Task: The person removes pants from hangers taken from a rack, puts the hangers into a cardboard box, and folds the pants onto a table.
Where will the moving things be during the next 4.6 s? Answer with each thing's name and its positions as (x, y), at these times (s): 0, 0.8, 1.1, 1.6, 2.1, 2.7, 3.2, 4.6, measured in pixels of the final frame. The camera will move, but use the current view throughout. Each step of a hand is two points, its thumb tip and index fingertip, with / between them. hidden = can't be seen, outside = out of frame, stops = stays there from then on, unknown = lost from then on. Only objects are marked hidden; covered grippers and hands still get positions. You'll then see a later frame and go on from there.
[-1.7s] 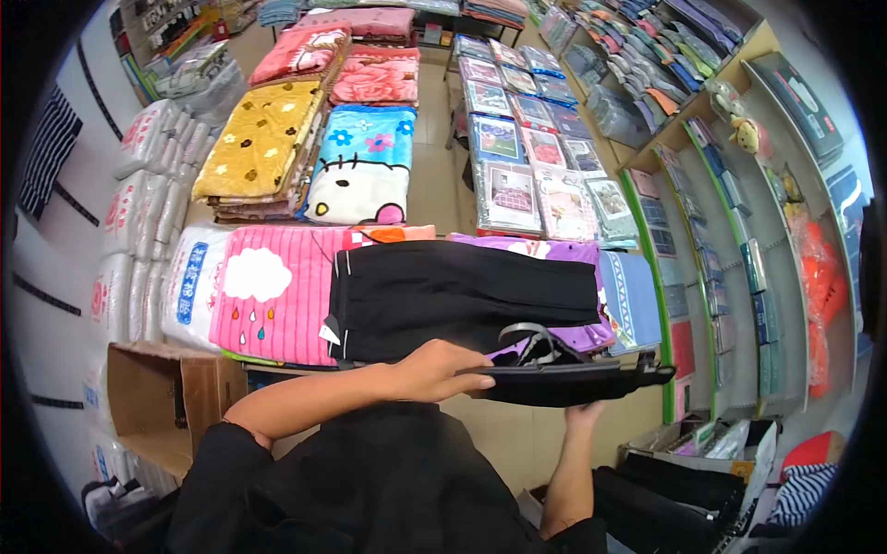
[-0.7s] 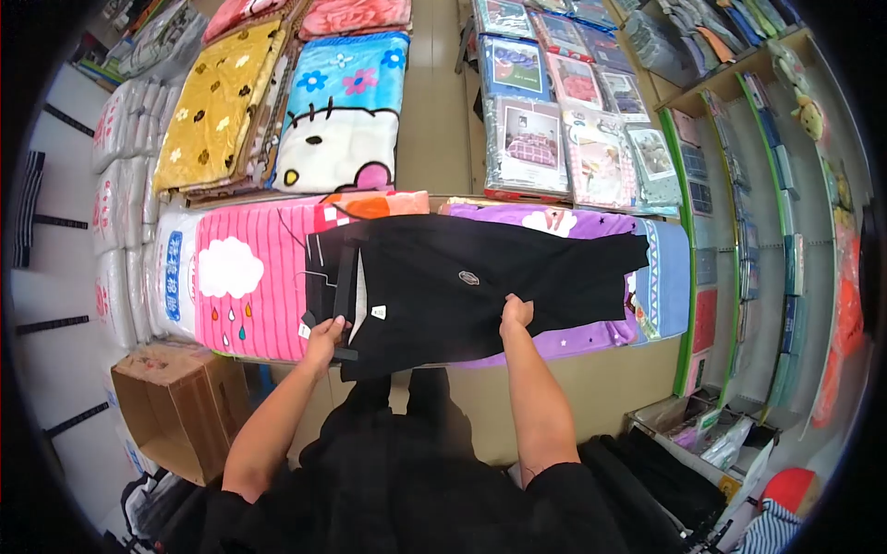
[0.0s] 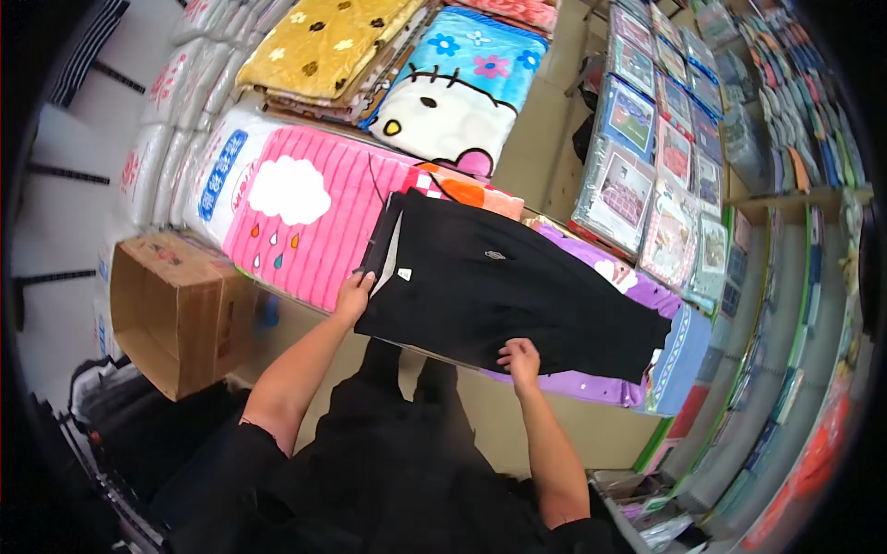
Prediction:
black pants with grey inner waistband: (506, 291) (519, 313) (517, 311) (511, 313) (499, 301) (499, 309) (503, 271) (503, 271)
black clip hanger: (381, 242) (397, 279) (401, 278) (394, 275) (394, 284) (383, 287) (337, 332) (159, 437)
left hand: (370, 273)/(368, 283) (387, 316)/(378, 307) (385, 316)/(375, 309) (380, 313)/(372, 301) (364, 328)/(353, 321) (355, 335)/(350, 336) (317, 356)/(302, 333) (174, 455)/(177, 451)
right hand: (510, 343)/(507, 343) (423, 222)/(443, 249) (438, 227)/(460, 253) (432, 229)/(448, 248) (429, 241)/(449, 265) (415, 243)/(433, 268) (391, 296)/(403, 322) (166, 418)/(154, 414)

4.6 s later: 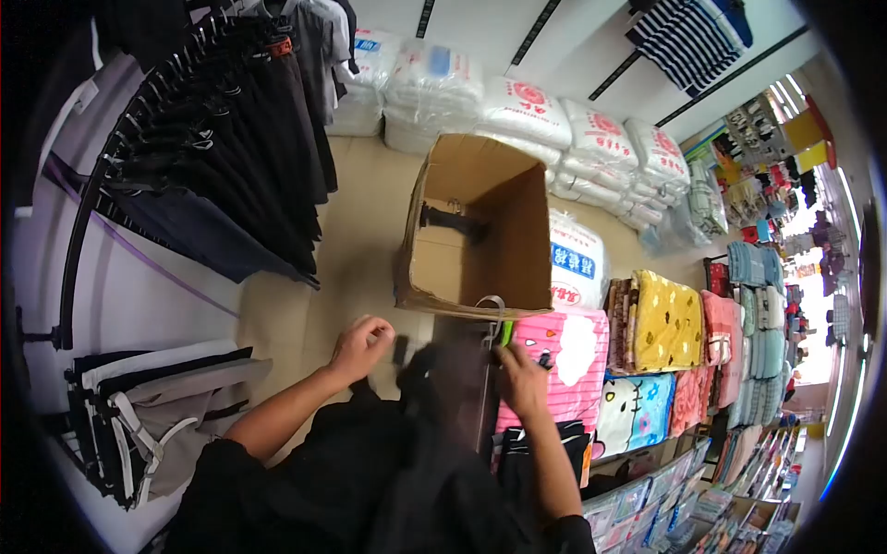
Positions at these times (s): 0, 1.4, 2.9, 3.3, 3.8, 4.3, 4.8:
black clip hanger: (457, 346) (449, 255) stops
navy blue pants: (215, 238) (215, 238) (227, 231) (251, 239) (232, 248) (348, 313) (442, 435)
black clip hanger: hidden hidden (122, 184) (131, 188) (186, 205) (297, 288) (508, 537)
left hand: (391, 335)/(391, 333) (421, 260)/(410, 264) (126, 189)/(130, 174) (138, 204)/(148, 177) (187, 243)/(195, 196) (245, 280)/(247, 220) (469, 520)/(491, 518)
right hand: (501, 371)/(499, 348) (448, 265)/(449, 268) (372, 274)/(371, 262) (265, 232)/(257, 212) (218, 227)/(222, 206) (357, 350)/(373, 341) (516, 553)/(536, 553)

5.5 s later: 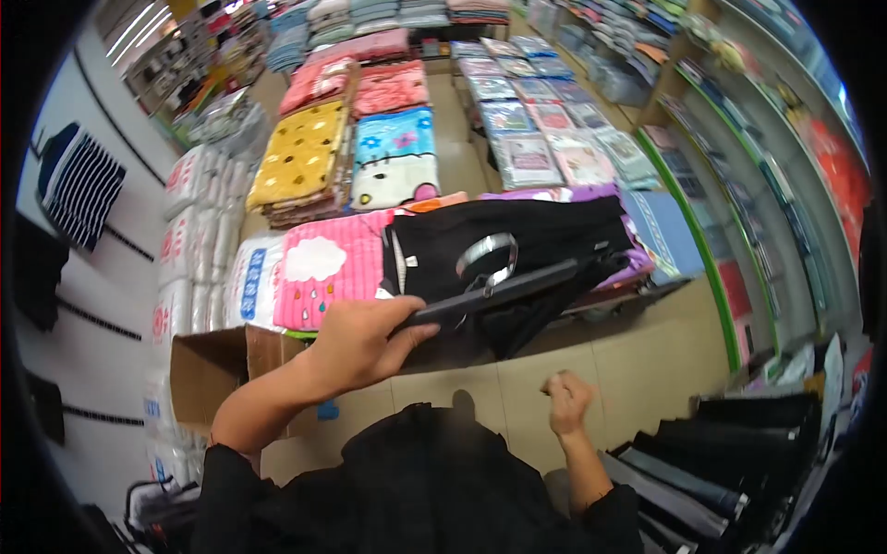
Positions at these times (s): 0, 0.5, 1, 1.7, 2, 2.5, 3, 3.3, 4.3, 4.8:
navy blue pants: (520, 316) (546, 270) (500, 296) (582, 171) (502, 226) (477, 241) (473, 243) (490, 230) (468, 247) (469, 258)
black clip hanger: (499, 288) (510, 210) (451, 260) (450, 133) (422, 187) (391, 226) (393, 239) (401, 228) (402, 254) (403, 256)
left hand: (427, 334)/(419, 315) (454, 268)/(446, 253) (383, 282)/(384, 265) (432, 161)/(438, 156) (418, 205)/(419, 203) (392, 238)/(394, 241) (394, 259)/(388, 261) (401, 261)/(395, 254) (395, 295)/(384, 300) (399, 300)/(390, 308)
right hand: (555, 380)/(547, 388) (592, 330)/(561, 307) (561, 278)/(542, 268) (626, 154)/(627, 153) (555, 193)/(562, 195) (509, 212)/(519, 215) (459, 242)/(463, 246) (411, 202)/(421, 216) (403, 216)/(422, 223) (403, 215)/(421, 223)

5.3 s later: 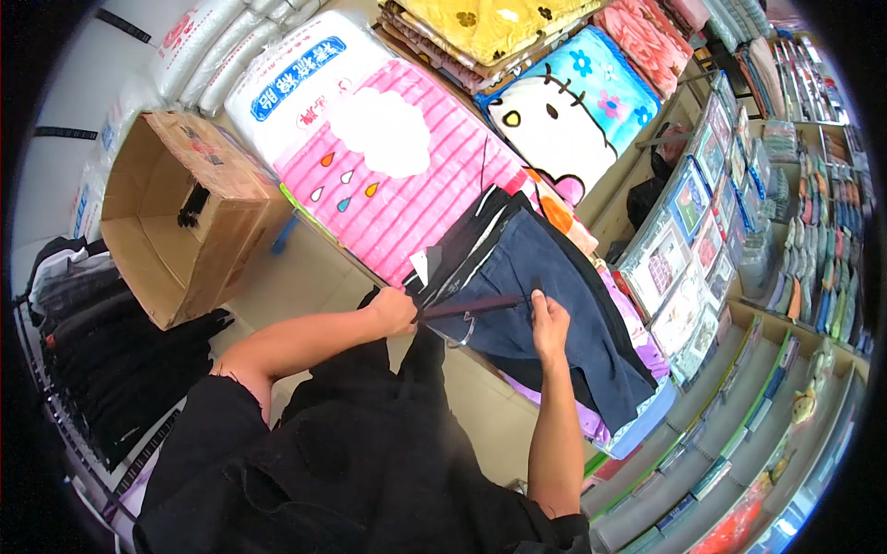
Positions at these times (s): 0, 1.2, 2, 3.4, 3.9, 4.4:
black clip hanger: (471, 306) (244, 432) (125, 273) (195, 277) hidden hidden
left hand: (411, 327)/(396, 318) (247, 442)/(255, 442) (144, 369)/(149, 368) (117, 360)/(116, 355) (107, 465)/(108, 459) (98, 471)/(96, 466)
right hand: (536, 291)/(539, 320) (271, 436)/(241, 420) (136, 275)/(127, 261) (187, 263)/(194, 262) (138, 327)/(144, 326) (128, 371)/(132, 364)

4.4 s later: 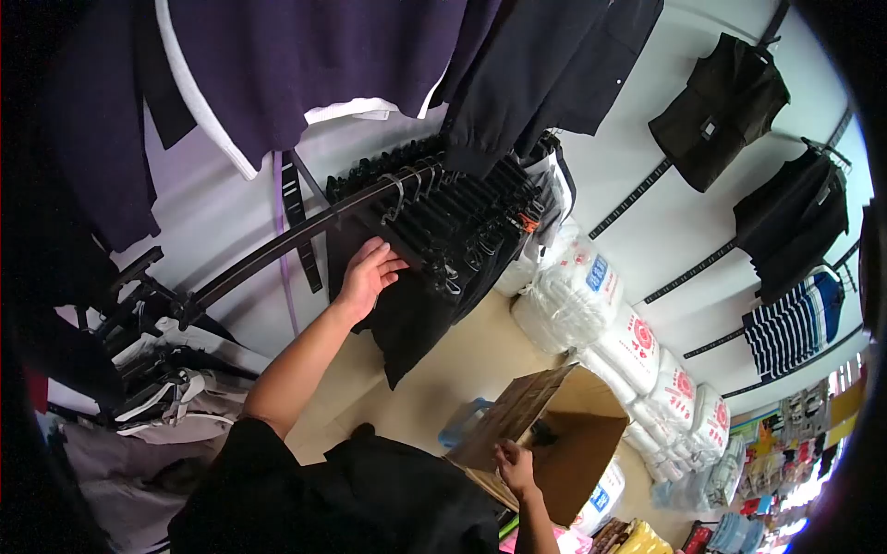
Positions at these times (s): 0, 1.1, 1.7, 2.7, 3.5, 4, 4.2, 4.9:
black pants with large white tag: (409, 319) (402, 350) (455, 533) outside outside outside outside outside
black clip hanger: (395, 242) (466, 398) outside hidden hidden hidden hidden hidden
left hand: (385, 245)/(392, 246) (437, 408)/(446, 402) outside unknown
right hand: (496, 448)/(498, 450) (486, 438)/(500, 431) outside unknown

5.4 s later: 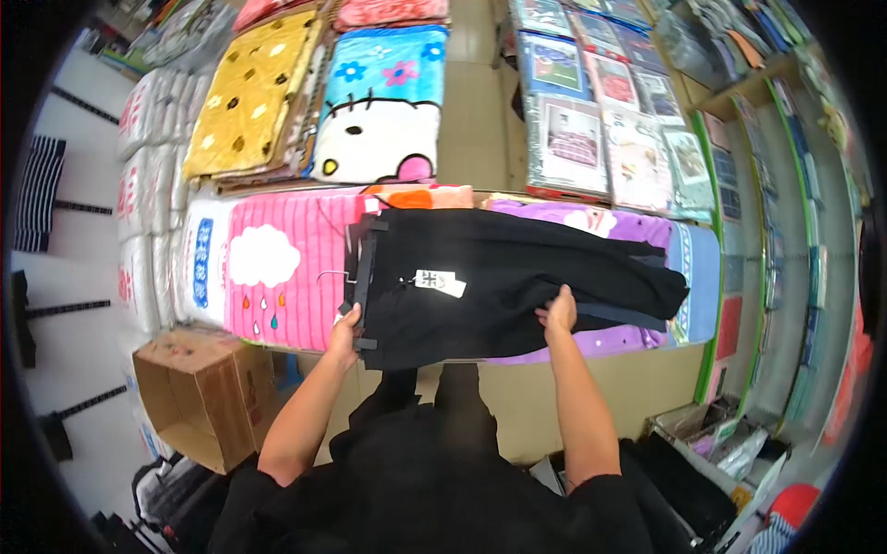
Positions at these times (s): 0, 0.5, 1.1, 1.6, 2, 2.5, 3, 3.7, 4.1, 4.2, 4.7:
black pants with large white tag: (499, 284) (482, 278) (497, 276) (490, 301) (481, 301) (461, 293) (457, 296) (487, 275) stops
black clip hanger: (363, 277) (345, 285) (366, 296) (375, 303) (376, 309) (372, 319) (372, 320) (344, 341) (321, 376) (322, 388) (271, 480)
left hand: (356, 303)/(365, 307) (342, 306)/(351, 309) (365, 335)/(357, 329) (366, 342)/(357, 337) (367, 345)/(357, 334) (362, 363)/(349, 357) (365, 362)/(354, 359) (330, 379)/(317, 362) (309, 409)/(298, 399) (308, 431)/(302, 423) (284, 498)/(294, 500)
right hand: (566, 285)/(551, 293) (517, 322)/(507, 339) (377, 248)/(399, 267) (384, 253)/(413, 267) (387, 256)/(412, 272) (377, 276)/(407, 286) (375, 279)/(405, 291) (366, 310)/(384, 331) (353, 332)/(370, 357) (351, 336)/(366, 364) (283, 473)/(260, 463)

